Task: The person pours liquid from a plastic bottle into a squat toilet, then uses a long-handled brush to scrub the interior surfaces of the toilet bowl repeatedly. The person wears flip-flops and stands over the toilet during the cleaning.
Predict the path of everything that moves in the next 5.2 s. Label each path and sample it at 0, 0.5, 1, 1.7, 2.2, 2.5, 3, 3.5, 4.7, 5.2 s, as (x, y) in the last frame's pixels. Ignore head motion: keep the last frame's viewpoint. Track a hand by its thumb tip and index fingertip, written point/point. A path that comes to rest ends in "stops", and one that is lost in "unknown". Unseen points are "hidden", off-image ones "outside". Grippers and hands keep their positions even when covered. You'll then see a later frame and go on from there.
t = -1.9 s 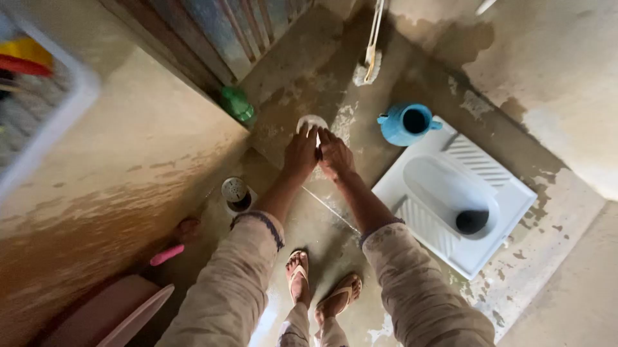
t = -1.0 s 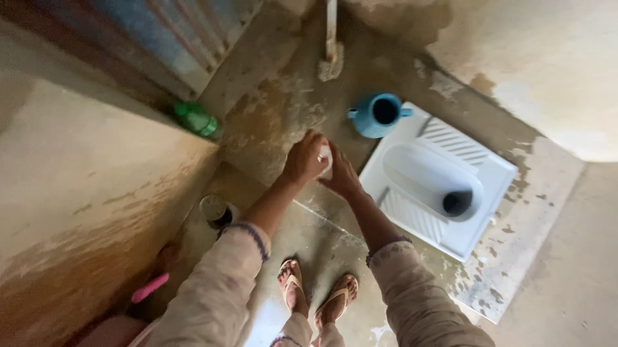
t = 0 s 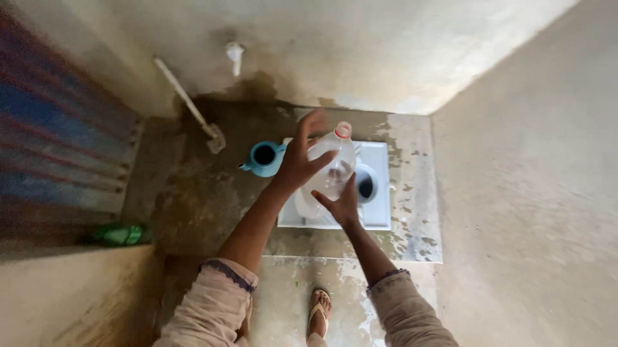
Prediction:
clear plastic bottle: (326, 172) (304, 193) (292, 204) (307, 196) (329, 194) (342, 193) (360, 202) (374, 233) (325, 294) (287, 308)
left hand: (334, 154)/(327, 119) (298, 211)/(291, 185) (292, 214)/(283, 198) (309, 206)/(298, 193) (332, 202)/(316, 191) (346, 203)/(328, 189) (365, 212)/(344, 195) (379, 245)/(359, 225) (329, 311)/(311, 277) (293, 323)/(276, 293)
right hand: (314, 194)/(345, 163) (303, 193)/(325, 182) (290, 200)/(312, 198) (306, 191)/(326, 191) (330, 188)/(345, 190) (345, 188)/(360, 190) (366, 196)/(378, 202) (381, 229)/(388, 232) (331, 292)/(347, 286) (292, 305)/(311, 293)

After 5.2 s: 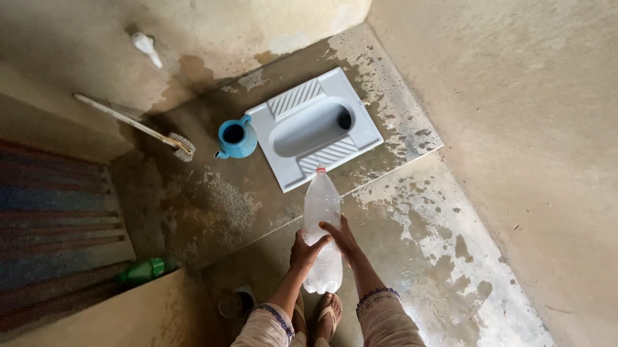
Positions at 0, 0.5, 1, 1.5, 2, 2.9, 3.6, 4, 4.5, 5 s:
clear plastic bottle: (322, 232) (308, 242) (281, 236) (268, 203) (264, 172) (301, 143) (337, 126) (361, 132) (368, 152) (343, 172)
left hand: (330, 237)/(308, 230) (315, 246)/(294, 243) (287, 241)/(268, 239) (272, 207)/(259, 205) (268, 171)/(258, 175) (303, 135)/(302, 150) (332, 125)/(317, 126) (358, 132)/(338, 130) (366, 155)/(348, 149) (339, 173)/(325, 168)
right hand: (321, 225)/(336, 213) (303, 238)/(317, 219) (275, 231)/(292, 215) (261, 197)/(284, 182) (261, 163)/(280, 158) (304, 140)/(315, 133) (339, 129)/(356, 118) (367, 135)/(384, 126) (374, 155)/(386, 145) (348, 173)/(364, 159)

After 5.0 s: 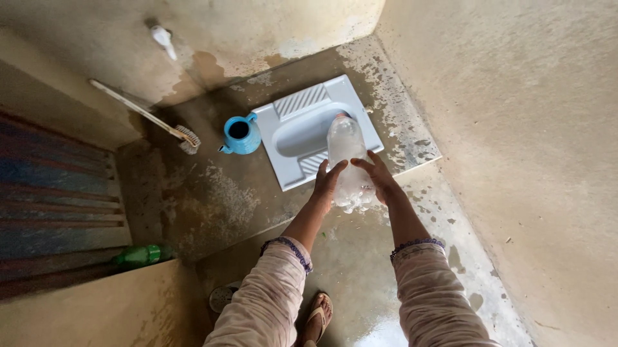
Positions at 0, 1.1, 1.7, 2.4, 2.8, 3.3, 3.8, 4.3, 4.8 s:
clear plastic bottle: (348, 162) (310, 194) (329, 179) (329, 170) (297, 148) (235, 118) (184, 85) (155, 65) (150, 65)
left hand: (345, 162)/(330, 159) (300, 191)/(288, 193) (323, 173)/(319, 176) (329, 176)/(307, 167) (303, 171)/(277, 151) (224, 121)/(209, 120) (183, 93)/(167, 90) (149, 70)/(136, 72) (147, 73)/(138, 72)
right hand: (353, 162)/(369, 152) (305, 189)/(322, 174) (329, 171)/(333, 168) (331, 159)/(339, 154) (297, 152)/(308, 135) (241, 133)/(249, 101) (195, 88)/(194, 65) (166, 65)/(165, 49) (151, 63)/(154, 47)

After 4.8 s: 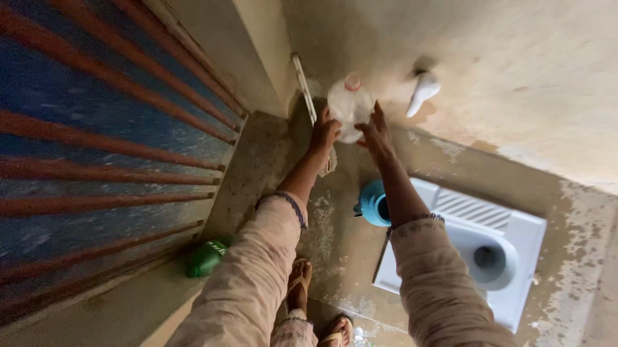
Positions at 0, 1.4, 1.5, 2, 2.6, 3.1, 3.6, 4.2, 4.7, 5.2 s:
clear plastic bottle: (351, 110) (340, 101) (334, 106) (326, 121) stops
long-handled toilet brush: (313, 112) (329, 125) (334, 136) (330, 150) (343, 168) (391, 213) (425, 272) (399, 256) (410, 226) (394, 229)
left hand: (340, 123)/(332, 104) (335, 109)/(325, 97) (337, 124)/(327, 108) (330, 173)/(334, 157) (352, 219)/(367, 203) (407, 283)/(403, 273) outside (422, 329)/(418, 317) (413, 279)/(414, 278) (401, 287)/(405, 289)
right hand: (356, 124)/(373, 100) (350, 108)/(360, 102) (355, 110)/(350, 114) (342, 152)/(333, 150) (350, 232)/(347, 218) (406, 299)/(410, 275) outside (412, 319)/(418, 307) (423, 274)/(408, 274) (403, 283)/(403, 275)

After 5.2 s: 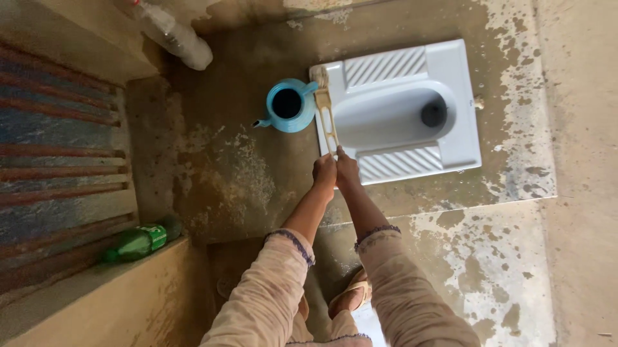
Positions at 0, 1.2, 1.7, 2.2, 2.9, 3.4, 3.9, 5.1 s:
long-handled toilet brush: (326, 118) (332, 142) (342, 120) (345, 117) (341, 199) (350, 219) (342, 233) (370, 224)
left hand: (331, 155)/(341, 156) (338, 183)/(343, 185) (346, 157)/(351, 161) (350, 158)/(353, 156) (350, 246)/(351, 239) (356, 263)/(352, 251) (345, 272)/(346, 273) (373, 266)/(378, 269)
right hand: (337, 152)/(338, 148) (343, 174)/(340, 182) (348, 158)/(354, 146) (353, 155)/(358, 153) (342, 240)/(351, 224) (354, 252)/(359, 240) (342, 266)/(343, 265) (382, 260)/(372, 269)

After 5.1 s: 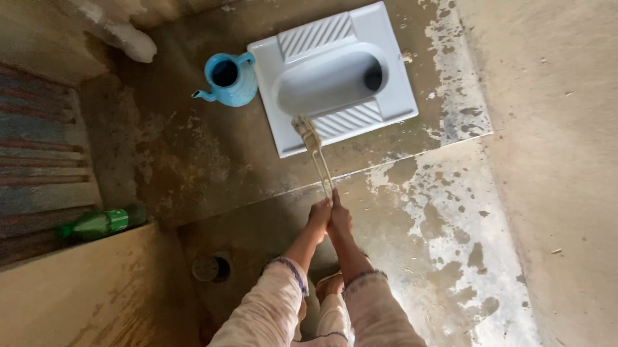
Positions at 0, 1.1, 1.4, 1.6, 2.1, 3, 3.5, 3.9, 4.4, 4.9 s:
long-handled toilet brush: (320, 163) (327, 150) (328, 152) (337, 151) (364, 152) (359, 145) (386, 138) (404, 140) (402, 128) (415, 137)
left hand: (328, 199)/(335, 205) (339, 180)/(343, 181) (343, 175)/(349, 180) (356, 176)/(366, 180) (390, 174)/(396, 174) (388, 175)/(380, 168) (410, 172)/(400, 163) (423, 177)/(414, 168) (424, 161)/(414, 155) (432, 176)/(424, 167)
right hand: (334, 190)/(332, 207) (343, 175)/(344, 178) (346, 172)/(348, 180) (360, 179)/(359, 167) (395, 169)/(394, 174) (394, 182)/(387, 157) (413, 178)/(411, 153) (427, 185)/(429, 159) (426, 165)/(424, 145) (429, 181)/(436, 156)

